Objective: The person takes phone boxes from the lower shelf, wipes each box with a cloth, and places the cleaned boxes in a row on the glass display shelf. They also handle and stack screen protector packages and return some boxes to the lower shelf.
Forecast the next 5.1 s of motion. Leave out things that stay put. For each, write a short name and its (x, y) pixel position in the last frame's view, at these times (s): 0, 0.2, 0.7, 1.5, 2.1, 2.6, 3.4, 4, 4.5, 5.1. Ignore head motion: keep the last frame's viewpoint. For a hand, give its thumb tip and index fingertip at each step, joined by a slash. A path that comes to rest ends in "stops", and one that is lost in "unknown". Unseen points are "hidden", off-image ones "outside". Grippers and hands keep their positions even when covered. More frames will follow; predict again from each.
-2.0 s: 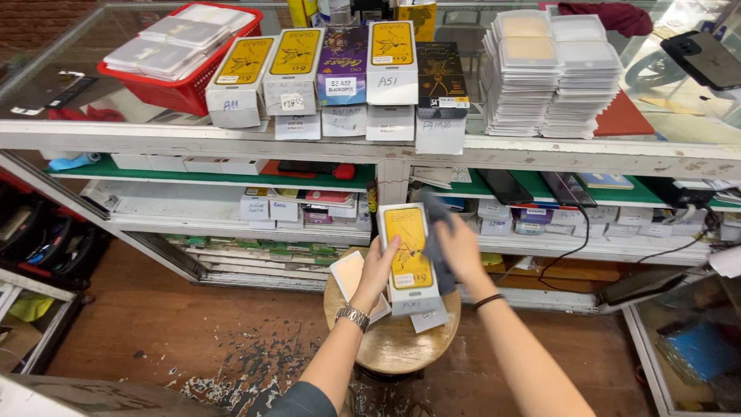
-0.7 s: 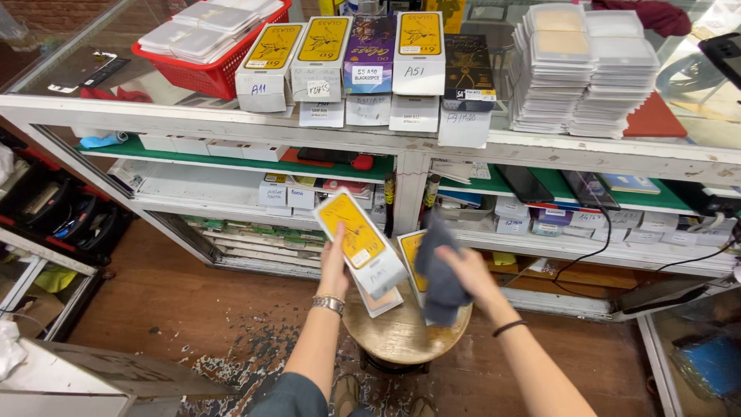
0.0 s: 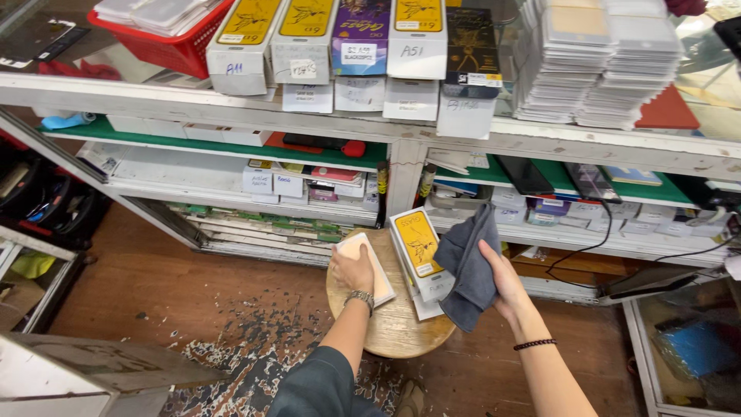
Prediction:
dark gray cloth: (468, 266) (395, 275) (367, 284) (368, 235) (329, 249) (363, 298) (365, 318) stops
stack of peach and white screen protector packs: (367, 268) (353, 266) (335, 240) (328, 242) (312, 236) (298, 231) (349, 259) (354, 262) (383, 281) (389, 294)
stack of peach and white screen protector packs: hidden hidden hidden hidden hidden hidden (398, 263) (446, 239) (430, 257) (374, 266)
left hand: (368, 241)/(335, 245) (352, 250)/(349, 250) (368, 257)/(365, 258) (364, 270)/(352, 245) (366, 270)/(353, 244) (315, 233)/(326, 232) (357, 240)/(376, 240) (354, 240)/(364, 239) (378, 244)/(346, 239) (372, 278)/(371, 254)
right hand: (481, 244)/(465, 249) (392, 259)/(396, 250) (367, 274)/(382, 256) (371, 233)/(381, 215) (349, 252)/(356, 226) (364, 302)/(386, 275) (389, 259)/(393, 245) (441, 242)/(470, 219) (434, 256)/(445, 240) (379, 279)/(387, 255)

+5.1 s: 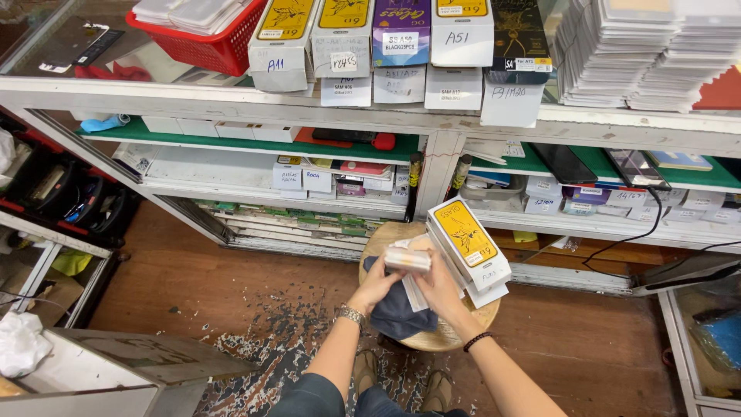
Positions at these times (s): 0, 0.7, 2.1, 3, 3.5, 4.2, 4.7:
white box with yellow label: (468, 242) (468, 242) (507, 230) (449, 225) (473, 236) (468, 239) (481, 249)
stack of peach and white screen protector packs: (415, 290) (415, 290) (415, 290) (415, 290) (432, 267) (421, 262) (400, 259)
stack of peach and white screen protector packs: (408, 259) (427, 237) (492, 277) hidden hidden hidden hidden
left hand: (406, 272)/(404, 248) (428, 231)/(423, 218) (482, 262)/(500, 249) (421, 202)/(423, 198) (404, 234)/(375, 233) (414, 253)/(399, 247) (407, 266)/(398, 249)
right hand: (414, 273)/(421, 249) (439, 248)/(439, 233) (495, 275)/(510, 254) (511, 215)/(489, 209) (473, 241)/(475, 231) (470, 239)/(485, 218) (430, 247)/(416, 239)

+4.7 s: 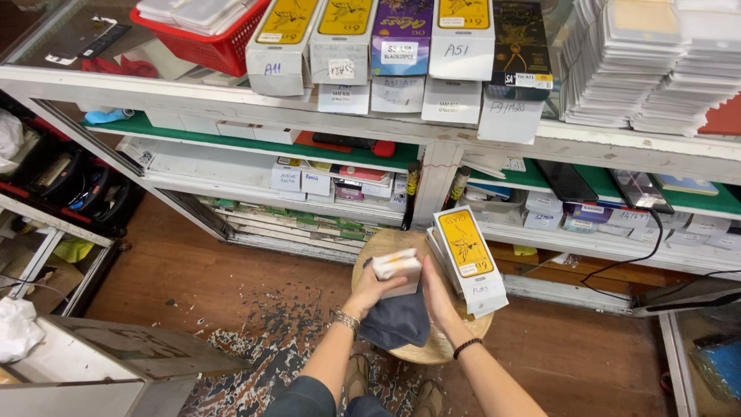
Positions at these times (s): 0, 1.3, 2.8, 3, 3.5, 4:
white box with yellow label: (469, 255) (469, 255) (469, 255) (469, 252) (466, 242) (466, 238)
stack of peach and white screen protector packs: (397, 271) (372, 236) (476, 266) (555, 281) (552, 322) (502, 323)
left hand: (404, 278)/(396, 259) (364, 196)/(397, 189) (458, 248)/(454, 236) (462, 271)/(479, 250) (463, 264)/(471, 257) (464, 261)/(467, 254)
right hand: (429, 259)/(415, 250) (437, 245)/(403, 244) (466, 269)/(469, 253) (539, 286)/(534, 268) (528, 322)/(536, 302) (466, 315)/(492, 291)

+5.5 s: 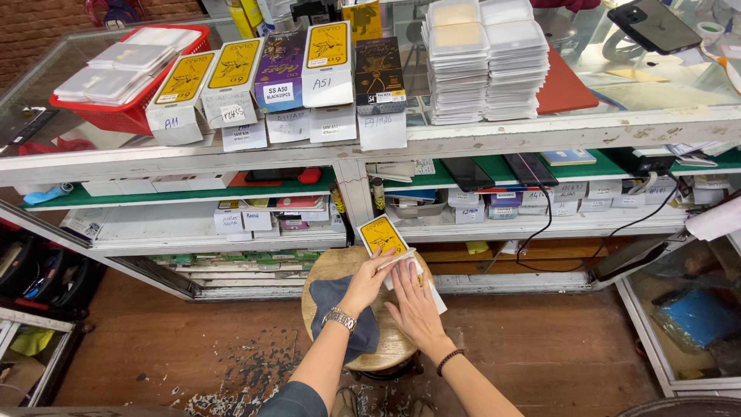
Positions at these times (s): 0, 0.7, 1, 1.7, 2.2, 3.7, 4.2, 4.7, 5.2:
white box with yellow label: (384, 243) (372, 241) (365, 250) (343, 250) (268, 262) (109, 227) (102, 227) (95, 226) (95, 226)
white box with yellow label: (426, 285) (419, 279) (409, 282) (388, 284) stops
left hand: (390, 264)/(396, 255) (373, 251)/(377, 243) (357, 250)/(360, 242) (352, 276)/(354, 247) (275, 272)/(260, 258) (121, 248)/(114, 244) (118, 230)/(107, 234) (117, 247)/(110, 246) (127, 234)/(134, 229)
right hand: (387, 306)/(398, 269) (383, 297)/(383, 262) (412, 295)/(426, 264) (371, 227)/(353, 249) (292, 258)/(285, 263) (118, 227)/(136, 231) (121, 226)/(131, 224) (129, 228)/(139, 232) (147, 224)/(148, 229)

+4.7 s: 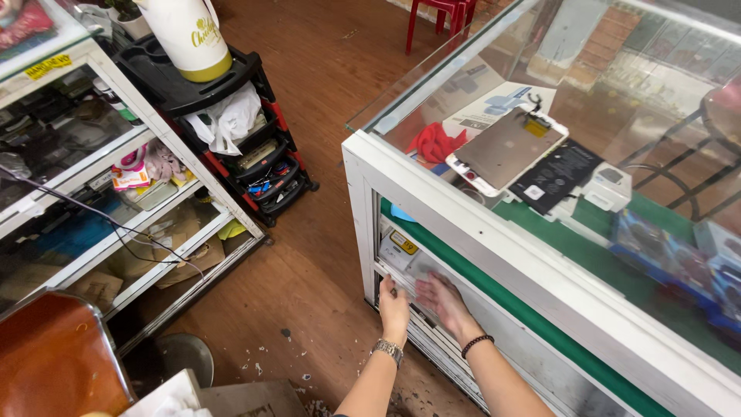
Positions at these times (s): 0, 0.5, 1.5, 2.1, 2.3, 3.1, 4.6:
left hand: (403, 284)/(391, 267) (453, 317)/(456, 306) outside outside outside outside outside
right hand: (428, 269)/(423, 266) (481, 319)/(465, 311) outside outside outside outside outside

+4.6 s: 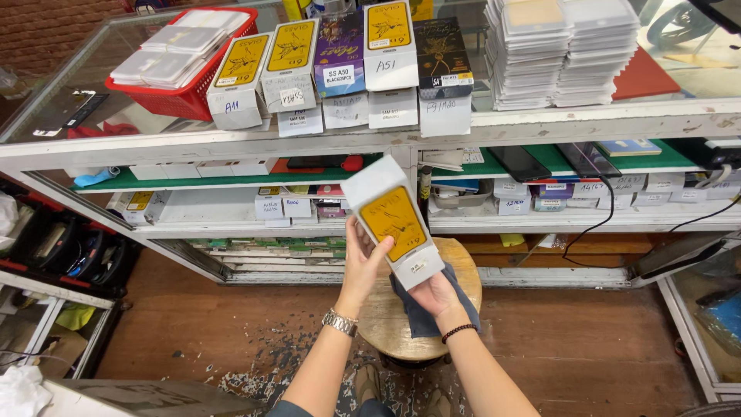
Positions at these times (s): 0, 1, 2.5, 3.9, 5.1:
white box with yellow label: (393, 224) (364, 275) stops
dark gray cloth: (434, 308) (434, 308) (456, 293) (425, 244) (438, 303)
thin bunch of peach screen protector packs: hidden (417, 240) (391, 272) (418, 293) (424, 253)
left hand: (388, 238)/(362, 209) (412, 235)/(419, 228) (383, 253)/(388, 250) (423, 252)/(431, 253) (423, 257)/(422, 250)
right hand: (425, 249)/(410, 240) (443, 256)/(441, 242) (458, 286)/(464, 267) (425, 238)/(442, 223) (437, 264)/(438, 250)

